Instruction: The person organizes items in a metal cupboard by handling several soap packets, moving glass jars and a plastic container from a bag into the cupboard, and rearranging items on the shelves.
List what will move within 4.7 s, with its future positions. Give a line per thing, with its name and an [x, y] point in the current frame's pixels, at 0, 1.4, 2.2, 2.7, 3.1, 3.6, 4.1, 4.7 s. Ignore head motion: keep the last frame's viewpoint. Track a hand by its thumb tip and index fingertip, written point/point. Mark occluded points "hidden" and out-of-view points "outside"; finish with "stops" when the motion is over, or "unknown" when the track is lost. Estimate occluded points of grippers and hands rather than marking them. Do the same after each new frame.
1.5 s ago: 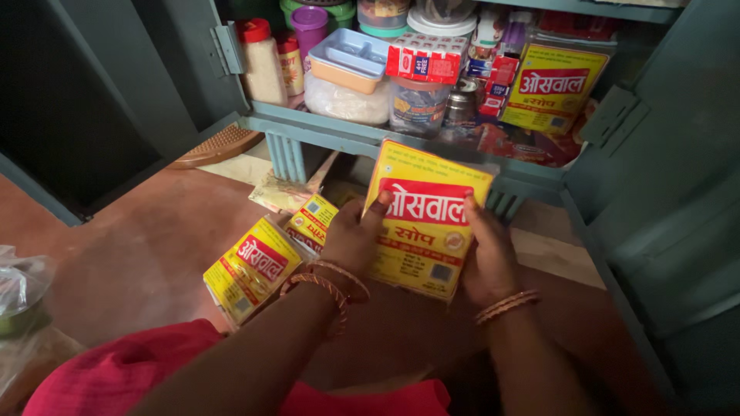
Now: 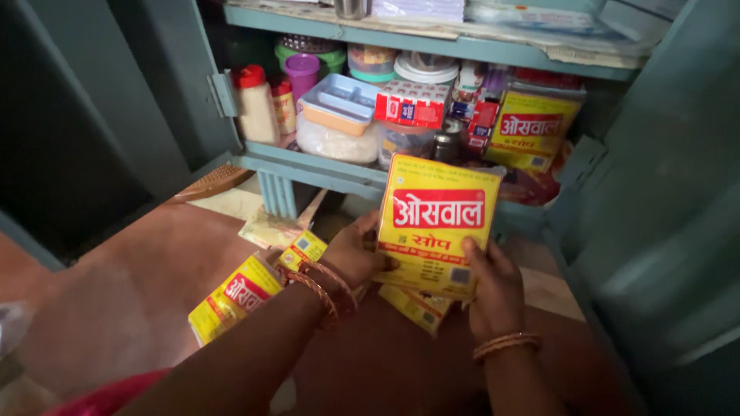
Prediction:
yellow Oswal soap packet: [437, 225] [494, 136] [519, 146] [536, 158] [538, 147] stops
left hand: [399, 262]/[407, 215] [458, 164]/[457, 134] [484, 169]/[472, 141] [491, 181]/[485, 140] [501, 157]/[501, 140] [497, 186]/[498, 169] [499, 182]/[492, 160] [496, 184]/[498, 155]
right hand: [470, 242]/[464, 229] [518, 140]/[528, 125] [538, 156]/[559, 147] [530, 166]/[546, 172] [529, 157]/[547, 169] [502, 165]/[539, 161] [519, 163]/[529, 167] [511, 180]/[517, 164]

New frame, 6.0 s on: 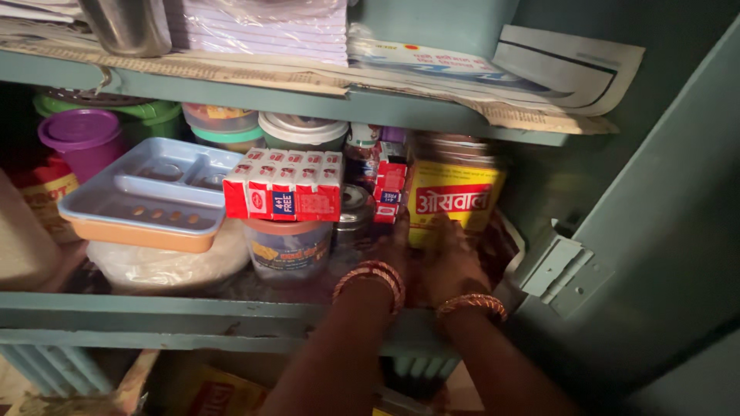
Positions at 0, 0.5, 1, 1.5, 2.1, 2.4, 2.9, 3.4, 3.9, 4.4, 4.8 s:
yellow Oswal soap packet: [453, 206] [451, 203] [445, 202] [445, 199] [447, 206] [448, 205] [450, 204] [451, 207] [441, 206] stops
left hand: [412, 247]/[404, 217] [401, 214]/[404, 212] [421, 246]/[394, 203] [427, 214]/[415, 191] [419, 200]/[423, 196] [417, 223]/[417, 203] [419, 230]/[395, 186] [418, 195]/[401, 164] [459, 144]/[401, 131] [455, 155]/[432, 142] [444, 167]/[430, 169]
right hand: [424, 246]/[444, 214] [422, 247]/[445, 216] [426, 240]/[446, 215] [423, 241]/[451, 214] [436, 235]/[455, 216] [436, 244]/[459, 209] [439, 238]/[460, 212] [442, 237]/[457, 220] [437, 244]/[462, 214] stops

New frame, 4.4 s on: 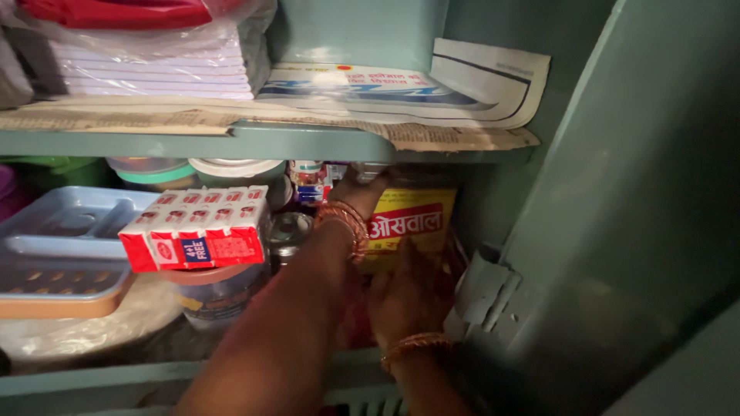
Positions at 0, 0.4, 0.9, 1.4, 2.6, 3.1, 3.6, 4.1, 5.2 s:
yellow Oswal soap packet: [405, 225] [407, 222] [416, 213] [404, 223] stops
left hand: [394, 176]/[375, 162] [383, 190]/[373, 191] [370, 251]/[368, 239] outside/[271, 388] outside outside outside outside outside
right hand: [384, 273]/[408, 236] [385, 267]/[407, 238] [381, 266]/[395, 237] outside/[250, 383] outside outside outside outside outside

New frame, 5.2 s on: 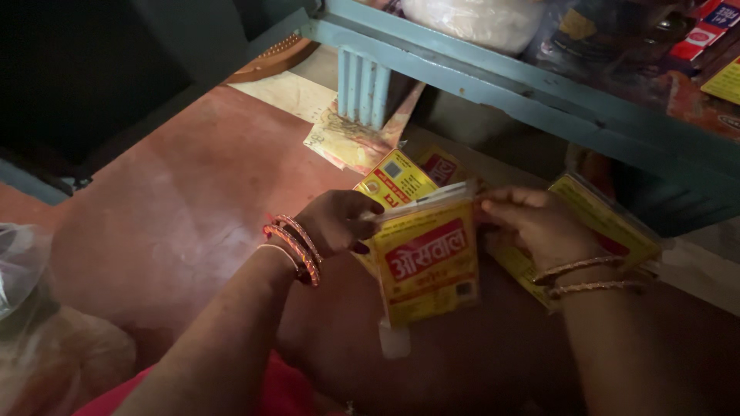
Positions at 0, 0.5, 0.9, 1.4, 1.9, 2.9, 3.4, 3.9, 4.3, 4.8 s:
yellow Oswal soap packet: [427, 259] [429, 280] [425, 306] [425, 313] [465, 262] [478, 270] [475, 263] [709, 194] outside outside
left hand: [379, 226]/[383, 213] [366, 218]/[376, 219] [364, 243]/[372, 242] [374, 244]/[373, 242] [414, 212]/[417, 213] [436, 272]/[423, 208] [414, 276]/[423, 246] [531, 193]/[561, 140] [735, 60]/outside [727, 75]/outside
right hand: [484, 206]/[478, 201] [473, 205]/[471, 194] [460, 228]/[463, 227] [465, 242]/[468, 241] [527, 225]/[533, 233] [493, 269]/[501, 202] [479, 276]/[489, 260] [635, 219]/[637, 195] outside outside

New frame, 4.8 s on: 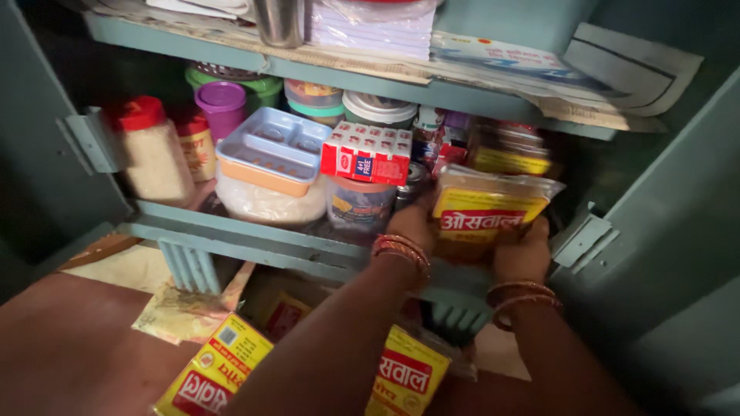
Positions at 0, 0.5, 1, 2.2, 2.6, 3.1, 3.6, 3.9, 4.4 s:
yellow Oswal soap packet: [486, 216] [506, 205] [510, 196] stops
left hand: [439, 225]/[437, 192] [466, 214]/[451, 180] [469, 235]/[472, 207] [459, 232]/[475, 191] [471, 239]/[479, 190] [468, 245]/[467, 194] [472, 246]/[479, 207] [471, 244]/[481, 201] [474, 242]/[478, 200]
right hand: [503, 226]/[523, 215] [493, 215]/[526, 208] [476, 224]/[535, 202] [471, 222]/[539, 197] [487, 217]/[539, 200] [484, 216]/[528, 202] [480, 216]/[528, 202] [492, 218]/[523, 202] [489, 223]/[502, 215]

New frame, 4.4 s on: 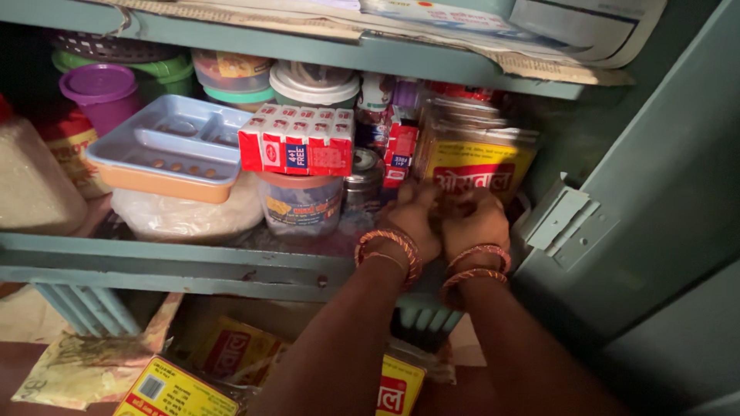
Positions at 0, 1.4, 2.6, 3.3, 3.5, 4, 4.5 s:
yellow Oswal soap packet: [474, 180] [478, 194] stops
yellow Oswal soap packet: [399, 387] [399, 387] [399, 387] [399, 387] [366, 396] [366, 414] outside
left hand: [436, 234]/[436, 185] [381, 287]/[375, 252] [390, 310]/[367, 266] outside/[362, 344] outside/[372, 358] outside/[356, 366] outside/[340, 369]
right hand: [451, 210]/[464, 200] [388, 286]/[400, 266] [391, 350]/[384, 302] [393, 385]/[394, 337] [395, 383]/[391, 345] outside/[385, 370] outside/[379, 382]

